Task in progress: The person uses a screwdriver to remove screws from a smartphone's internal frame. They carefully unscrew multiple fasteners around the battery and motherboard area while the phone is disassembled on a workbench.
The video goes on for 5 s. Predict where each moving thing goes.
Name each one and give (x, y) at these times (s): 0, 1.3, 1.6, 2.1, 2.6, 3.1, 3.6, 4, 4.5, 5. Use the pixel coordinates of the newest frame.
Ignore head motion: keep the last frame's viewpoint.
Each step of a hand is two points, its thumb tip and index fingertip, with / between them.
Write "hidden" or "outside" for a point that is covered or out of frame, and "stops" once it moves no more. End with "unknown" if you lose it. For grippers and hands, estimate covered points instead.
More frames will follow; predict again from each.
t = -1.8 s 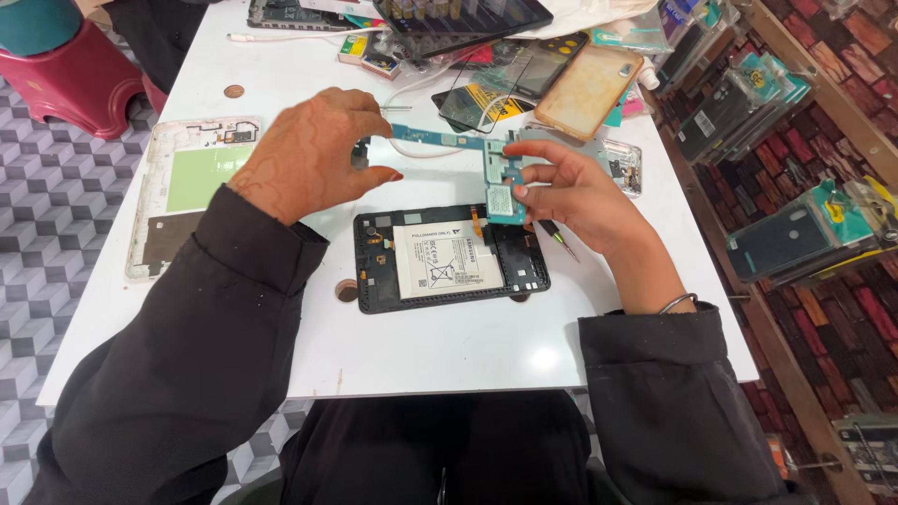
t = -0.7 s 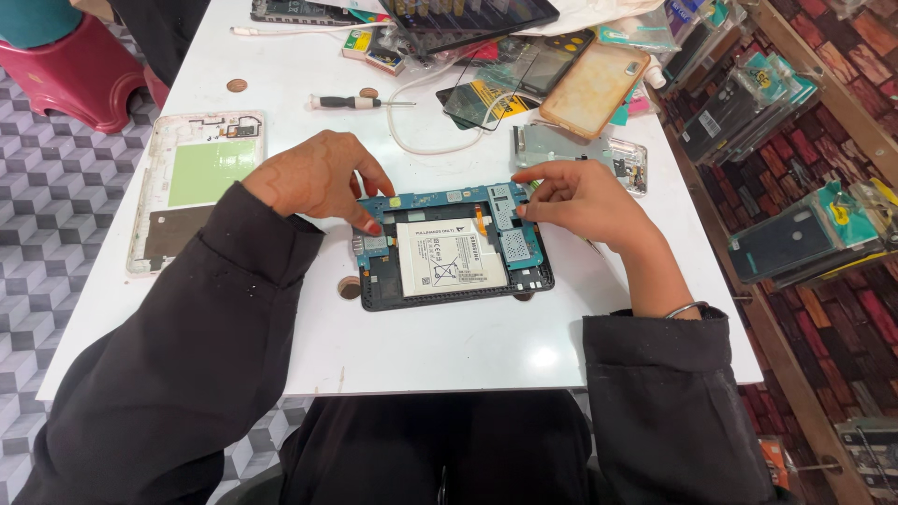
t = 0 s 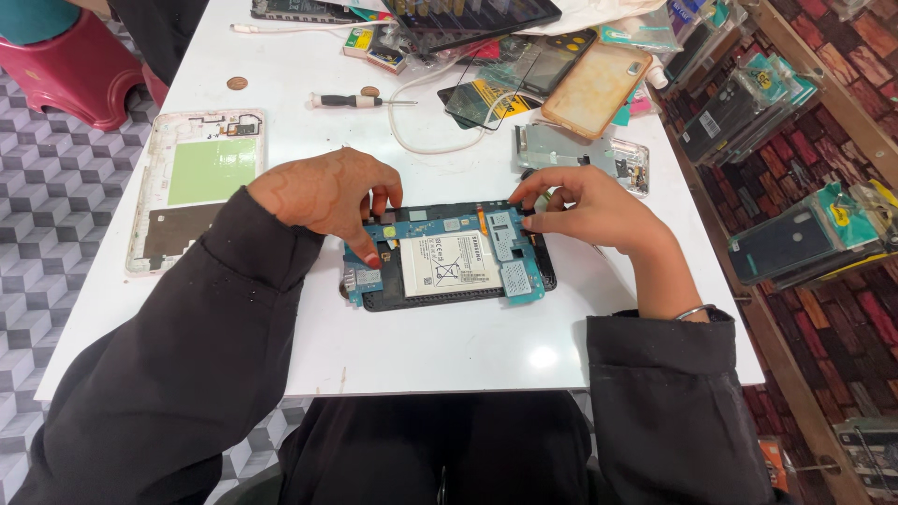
blue motherboard: (464, 224) (461, 213) (463, 205) stops
left hand: (373, 268)/(391, 209) (374, 252)/(382, 210) (371, 244)/(376, 209) (372, 245)/(375, 210) (376, 245)/(378, 211) (376, 244)/(377, 205) (378, 220)/(376, 204) (390, 212)/(388, 198) (382, 214)/(377, 195) (373, 242)/(367, 211)
right hand: (527, 229)/(513, 202) (535, 234)/(524, 218) (540, 236)/(533, 223) (541, 222)/(532, 212) (546, 223)/(529, 218) (550, 222)/(533, 217) (553, 222)/(536, 217) (556, 220)/(542, 213) (556, 221)/(542, 210) (512, 195)/(512, 185)

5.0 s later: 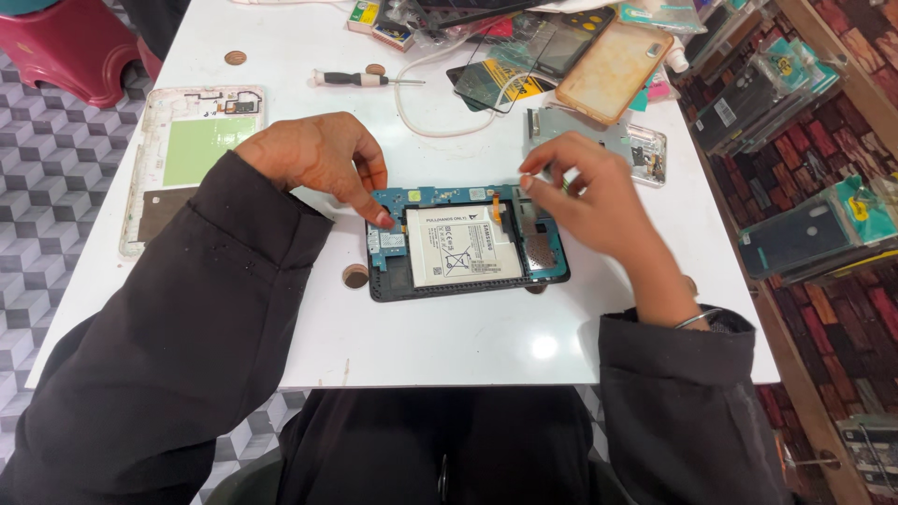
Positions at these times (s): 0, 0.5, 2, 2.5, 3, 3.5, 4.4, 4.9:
blue motherboard: (481, 194) (431, 191) (430, 206) (428, 204) (481, 201) (484, 202) (528, 208) (533, 210)
black tablet chassis with white battery: (466, 244) (459, 249) (459, 247) (458, 247) (471, 248) (471, 249) (486, 261) (491, 261)
left hand: (383, 230)/(376, 198) (383, 199)/(383, 185) (363, 223)/(365, 193) (363, 230)/(363, 199) (386, 248)/(421, 198) (450, 249)/(479, 188) (537, 286)/(546, 218) (537, 284)/(541, 225)
right hand: (528, 185)/(529, 175) (415, 243)/(404, 228) (439, 215)/(432, 197) (447, 202)/(439, 196) (569, 165)/(551, 163) (581, 223)/(574, 205) (572, 233)/(560, 220) (587, 232)/(566, 232)

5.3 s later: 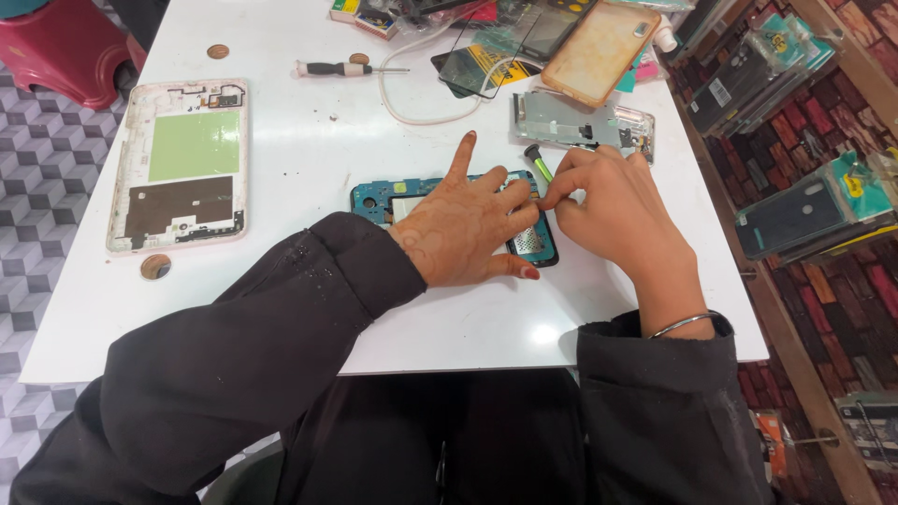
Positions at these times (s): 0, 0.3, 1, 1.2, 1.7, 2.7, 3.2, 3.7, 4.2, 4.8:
blue motherboard: (514, 182) (518, 190) (517, 202) (519, 208) (518, 211) (462, 186) (420, 185) (379, 194) (377, 193) (447, 188)
black tablet chassis with white battery: (457, 231) (466, 230) (473, 235) (473, 235) (473, 236) (446, 235) (445, 232) (428, 240) (425, 241) (450, 236)
left hand: (534, 279)/(526, 218) (531, 275)/(523, 217) (518, 263)/(519, 202) (518, 264)/(516, 205) (518, 267)/(522, 205) (439, 186)/(434, 151) (355, 224)/(351, 178) (351, 224)/(348, 184) (353, 227)/(347, 186) (377, 236)/(356, 190)
right hand: (567, 203)/(549, 210) (565, 203)/(549, 201) (555, 207)/(539, 198) (541, 209)/(542, 199) (539, 210)/(537, 195) (529, 213)/(520, 177) (460, 189)/(437, 184) (433, 227)/(381, 224) (420, 226)/(378, 219) (481, 158)/(473, 153)

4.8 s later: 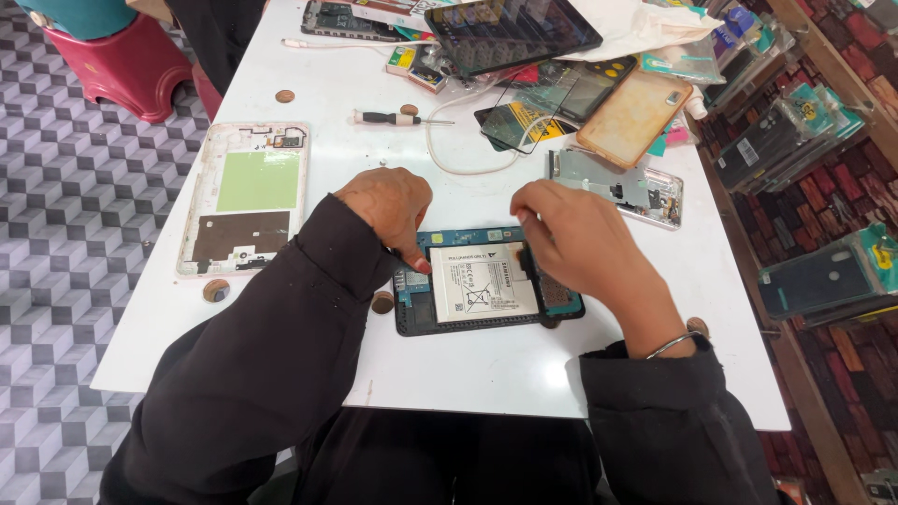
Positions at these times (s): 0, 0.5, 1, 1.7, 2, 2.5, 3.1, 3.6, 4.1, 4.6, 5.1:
blue motherboard: (488, 236) (480, 228) (482, 234) (523, 258) stops
black tablet chassis with white battery: (485, 281) (467, 269) (467, 275) (477, 287) stops
green and black screwdriver: hidden hidden hidden (583, 251) (599, 229) stops
left hand: (418, 276)/(402, 230) (395, 225)/(382, 196) (386, 230)/(362, 185) (498, 248)/(495, 234) (499, 259)/(491, 260) (496, 260)/(496, 260) (501, 263)/(488, 256) (507, 266)/(489, 263) (502, 267)/(483, 264) stops
right hand: (527, 216)/(521, 211) (517, 237)/(497, 208) (520, 248)/(513, 228) (559, 214)/(579, 220) (582, 179)/(600, 191) (573, 183)/(594, 193) stops

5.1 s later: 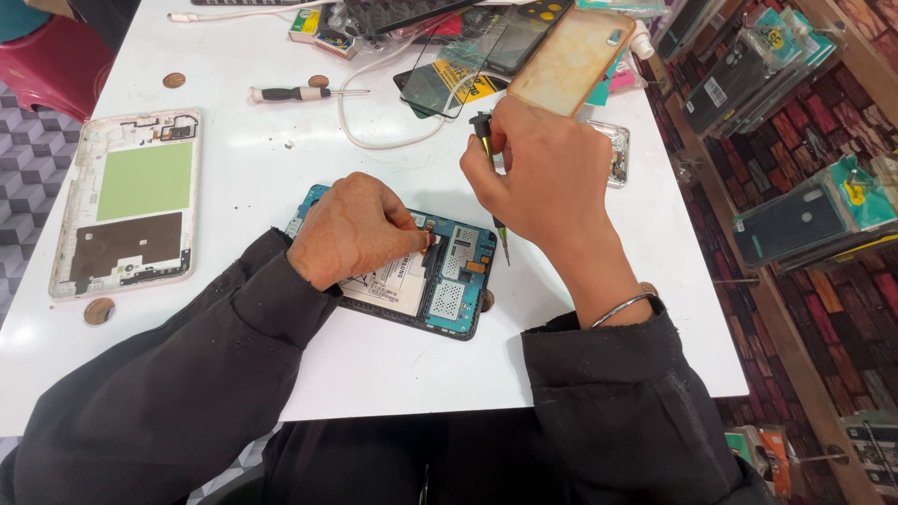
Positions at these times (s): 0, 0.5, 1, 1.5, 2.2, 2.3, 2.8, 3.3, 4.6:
left hand: (424, 243)/(405, 240) (428, 250)/(411, 228) (432, 253)/(420, 234) (419, 240)/(425, 227) (431, 248)/(420, 229) (432, 249)/(419, 229) (431, 244)/(425, 229) (425, 245)/(414, 228) (423, 251)/(405, 243)

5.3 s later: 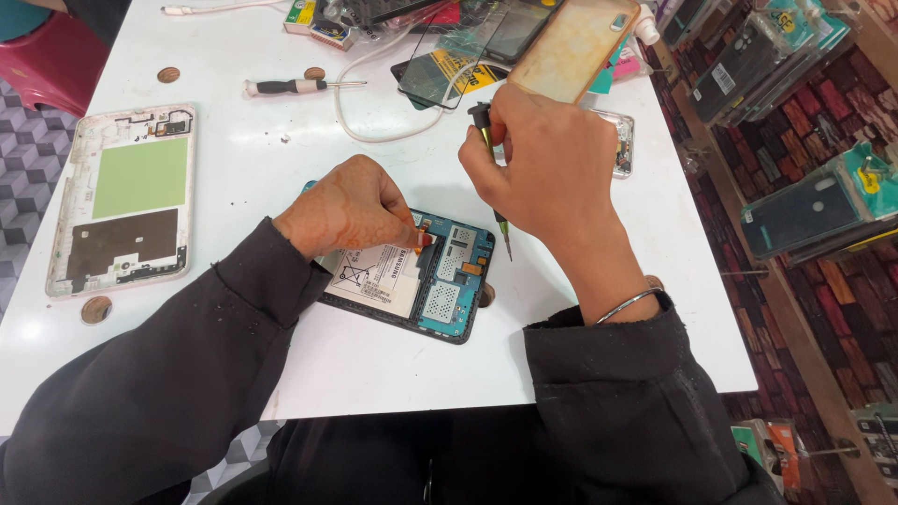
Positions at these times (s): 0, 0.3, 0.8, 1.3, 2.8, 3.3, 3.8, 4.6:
black tablet chassis with white battery: (393, 267) (393, 267) (393, 267) (393, 267) (393, 267) (393, 267) (394, 268) (420, 267)
green and black screwdriver: (495, 181) (495, 181) (471, 147) (495, 199) (492, 227) (492, 221) (537, 178) (550, 160)
left hand: (417, 248)/(407, 235) (420, 245)/(406, 236) (423, 249)/(397, 232) (430, 243)/(402, 224) (435, 245)/(404, 226) (436, 248)/(403, 229) (418, 259)/(415, 205) (290, 124)/(295, 118)
right hand: (475, 128)/(499, 139) (475, 129)/(501, 140) (498, 124)/(523, 84) (512, 206)/(496, 187) (533, 230)/(499, 211) (542, 226)/(502, 209) (540, 181)/(547, 163) (532, 174)/(571, 101)

